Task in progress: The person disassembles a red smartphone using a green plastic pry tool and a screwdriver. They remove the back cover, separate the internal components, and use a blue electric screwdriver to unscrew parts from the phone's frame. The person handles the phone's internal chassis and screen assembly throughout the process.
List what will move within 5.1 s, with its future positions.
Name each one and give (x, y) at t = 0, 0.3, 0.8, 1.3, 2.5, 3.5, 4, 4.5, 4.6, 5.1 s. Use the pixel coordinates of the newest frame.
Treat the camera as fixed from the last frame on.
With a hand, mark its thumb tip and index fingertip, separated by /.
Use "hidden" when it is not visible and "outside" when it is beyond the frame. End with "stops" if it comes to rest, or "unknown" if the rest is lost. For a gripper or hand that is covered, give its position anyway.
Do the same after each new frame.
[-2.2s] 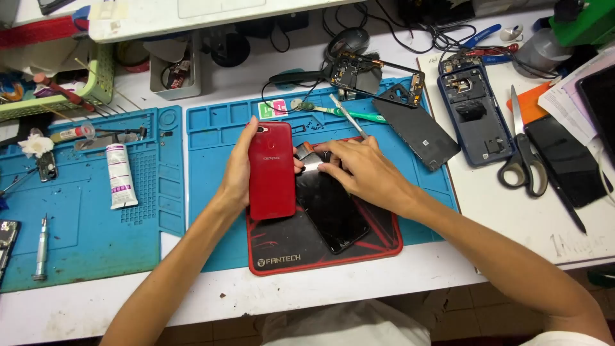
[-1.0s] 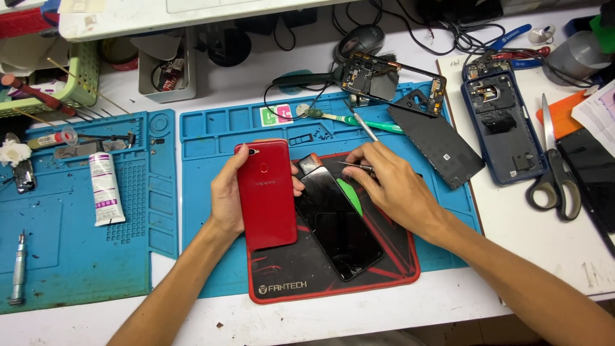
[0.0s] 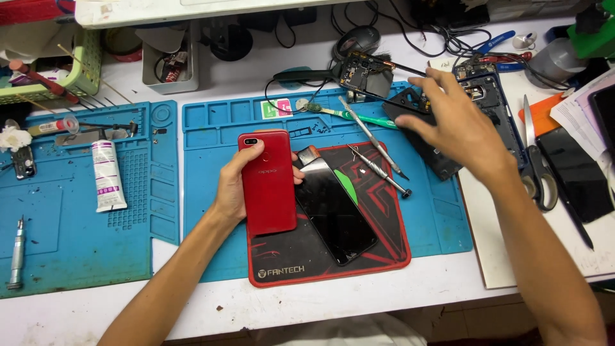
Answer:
black phone midframe with circuitry: (384, 81) (384, 74) (418, 123) (418, 126) (138, 218) (24, 249) outside outside outside outside
black phone back panel: (423, 135) (423, 135) (430, 150) (431, 161) (154, 234) (52, 257) outside outside outside outside
left hand: (262, 144)/(290, 150) (263, 146)/(289, 150) (276, 142)/(275, 143) (269, 155)/(255, 147) (114, 215)/(118, 192) (4, 245)/(4, 233) outside outside outside outside
right hand: (399, 121)/(414, 81) (394, 102)/(400, 99) (410, 156)/(425, 147) (408, 156)/(433, 115) (293, 160)/(287, 145) (79, 250)/(67, 239) (44, 256)/outside (39, 237)/outside (40, 234)/outside (24, 239)/outside

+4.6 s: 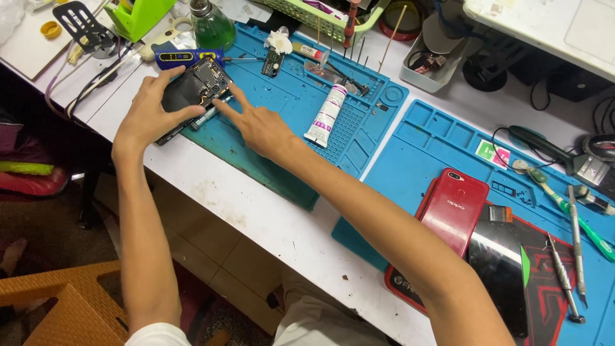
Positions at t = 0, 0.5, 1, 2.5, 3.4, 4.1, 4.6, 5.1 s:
red smartphone body: (454, 211) (454, 211) (454, 211) (454, 211) (454, 211) (459, 222) (491, 221) (493, 184)
red back cover with grey inside: (454, 211) (454, 211) (454, 211) (454, 211) (454, 211) (459, 222) (491, 221) (493, 184)
black phone midframe with circuitry: (194, 93) (203, 95) (214, 94) (178, 87) (287, 114) hidden hidden hidden
black phone back panel: (182, 101) (188, 107) (193, 104) (159, 100) hidden hidden hidden hidden
blue electric screwdriver: (189, 58) (189, 58) (189, 58) (254, 57) outside outside outside outside
silver precision screwdriver: (205, 116) (205, 116) (208, 126) (276, 82) stops
left hand: (203, 108)/(184, 68) (198, 111)/(194, 82) (216, 122)/(195, 83) (172, 113)/(161, 70) (428, 182)/(429, 147) (469, 238)/(473, 180) (516, 218)/(508, 183) (528, 160)/(527, 183)
right hand: (252, 122)/(215, 102) (249, 120)/(220, 111) (240, 125)/(223, 114) (296, 48)/(288, 35) outside outside outside (557, 268)/(571, 255)

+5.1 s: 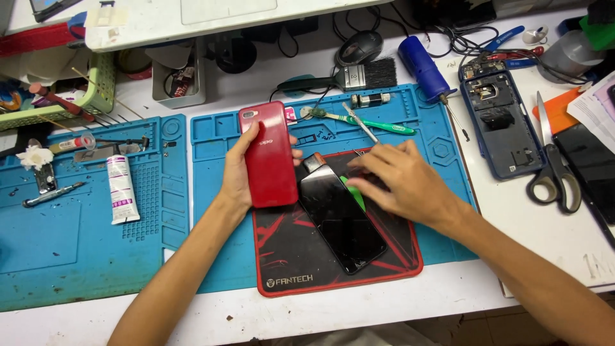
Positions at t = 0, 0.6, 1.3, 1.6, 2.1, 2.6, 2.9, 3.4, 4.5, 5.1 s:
red smartphone body: (268, 155) (275, 159) (278, 163) (298, 180) (308, 189) (313, 190) (314, 194) (308, 197) (300, 185) (300, 185)
red back cover with grey inside: (268, 155) (275, 159) (278, 163) (298, 180) (308, 189) (313, 190) (314, 194) (308, 197) (300, 185) (300, 185)
black phone screen assembly: (341, 219) (352, 190) (407, 125) (416, 128) stops
flat metal pry knife with brown handle: (314, 162) (314, 162) (314, 162) (314, 162) (314, 162) (314, 162) (314, 162) (314, 162) (314, 162) (337, 200)
left hand: (260, 124)/(290, 135) (248, 117)/(298, 132) (273, 134)/(294, 131) (305, 152)/(305, 141) (318, 160)/(312, 166) (321, 158)/(318, 160) (321, 162)/(321, 160) (315, 167)/(318, 161) (281, 138)/(322, 138) (272, 139)/(325, 136)
right hand: (349, 187)/(351, 169) (352, 228)/(359, 169) (389, 150)/(404, 112) (331, 204)/(327, 193) (336, 194)/(333, 191) (342, 192)/(345, 199) (344, 195)/(345, 200) (360, 172)/(358, 173) (364, 181)/(369, 170) (341, 197)/(346, 186)

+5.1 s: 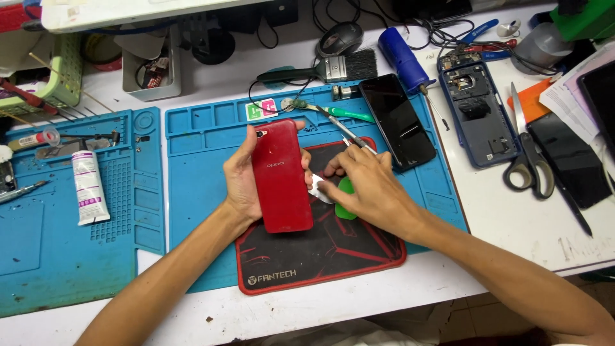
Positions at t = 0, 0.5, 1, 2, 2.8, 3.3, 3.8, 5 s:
red smartphone body: (282, 176) (276, 188) (314, 176) (332, 176) (335, 181) (328, 172) (322, 160) (294, 155)
red back cover with grey inside: (282, 176) (276, 188) (314, 176) (332, 178) (335, 184) (328, 177) (322, 165) (294, 155)
flat metal pry knife with brown handle: (318, 186) (333, 151) (423, 141) (431, 158) (432, 155) (413, 150) (397, 153) (352, 140)
left hand: (250, 127)/(305, 124) (241, 133)/(305, 139) (264, 124)/(345, 127) (297, 146)/(363, 137) (304, 160)/(368, 154) (288, 143)/(354, 147) (288, 130)/(356, 136) (250, 102)/(314, 115)
right hand: (324, 188)/(329, 177) (335, 171)/(330, 169) (360, 149)/(363, 140) (371, 158)/(383, 154) (369, 164)/(375, 158) (361, 163)/(359, 157) (352, 166)/(353, 162) (334, 184)/(336, 170)

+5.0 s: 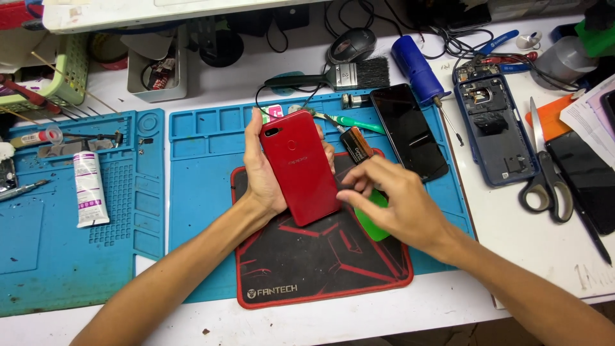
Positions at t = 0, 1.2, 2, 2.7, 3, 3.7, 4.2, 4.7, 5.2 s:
red smartphone body: (300, 168) (312, 178) (326, 179) (351, 183) (350, 186) (350, 184) (352, 188) (354, 188) (360, 185)
red back cover with grey inside: (300, 168) (287, 204) (282, 191) (305, 176) (306, 176) (311, 176) (310, 177) (310, 177) (322, 189)
left hand: (256, 111)/(322, 127) (261, 126)/(333, 141) (289, 138)/(335, 144) (307, 147)/(333, 154) (305, 143)/(337, 149) (310, 147)/(342, 155) (313, 149)/(343, 153) (313, 149)/(343, 155) (326, 160)/(353, 169)
right hand: (340, 199)/(343, 184) (310, 248)/(305, 238) (326, 227)/(290, 221) (368, 166)/(359, 163) (361, 171)/(343, 159) (350, 173)/(344, 158) (378, 163)/(351, 150) (369, 183)/(342, 156) (356, 192)/(334, 160)

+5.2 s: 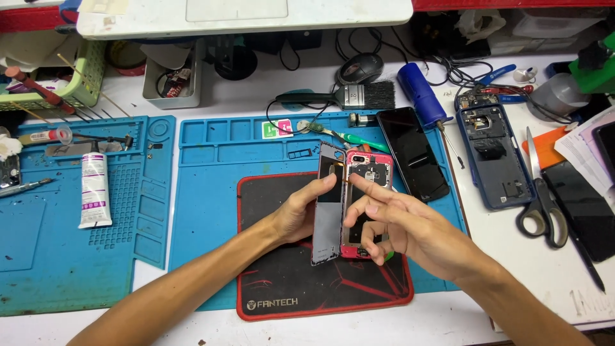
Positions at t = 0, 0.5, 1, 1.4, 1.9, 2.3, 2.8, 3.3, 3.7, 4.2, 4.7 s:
red smartphone body: (366, 202) (362, 205) (360, 205) (361, 205) (364, 198) (359, 190) (372, 196) (394, 149) (376, 190) (339, 235) (339, 240)
red back cover with grey inside: (329, 204) (318, 196) (316, 203) (319, 203) (318, 200) (311, 184) (317, 187) (282, 117) (263, 113) (297, 150) (303, 154)
left hand: (335, 176)/(360, 186) (325, 174)/(349, 185) (321, 183)/(346, 190) (324, 184)/(345, 202) (324, 183)/(351, 185) (308, 164)/(328, 164) (318, 166)/(333, 165) (287, 101)/(300, 83) (261, 91)/(302, 100) (268, 121)/(321, 133) (281, 121)/(333, 134)
right hand: (366, 209)/(343, 176) (382, 184)/(347, 171) (377, 196)/(348, 172) (378, 195)/(348, 173) (384, 178)/(347, 170) (395, 166)/(403, 131) (390, 171)/(383, 159) (430, 140)/(429, 132) (401, 160)/(397, 147) (348, 209)/(347, 177) (427, 123)/(419, 122)

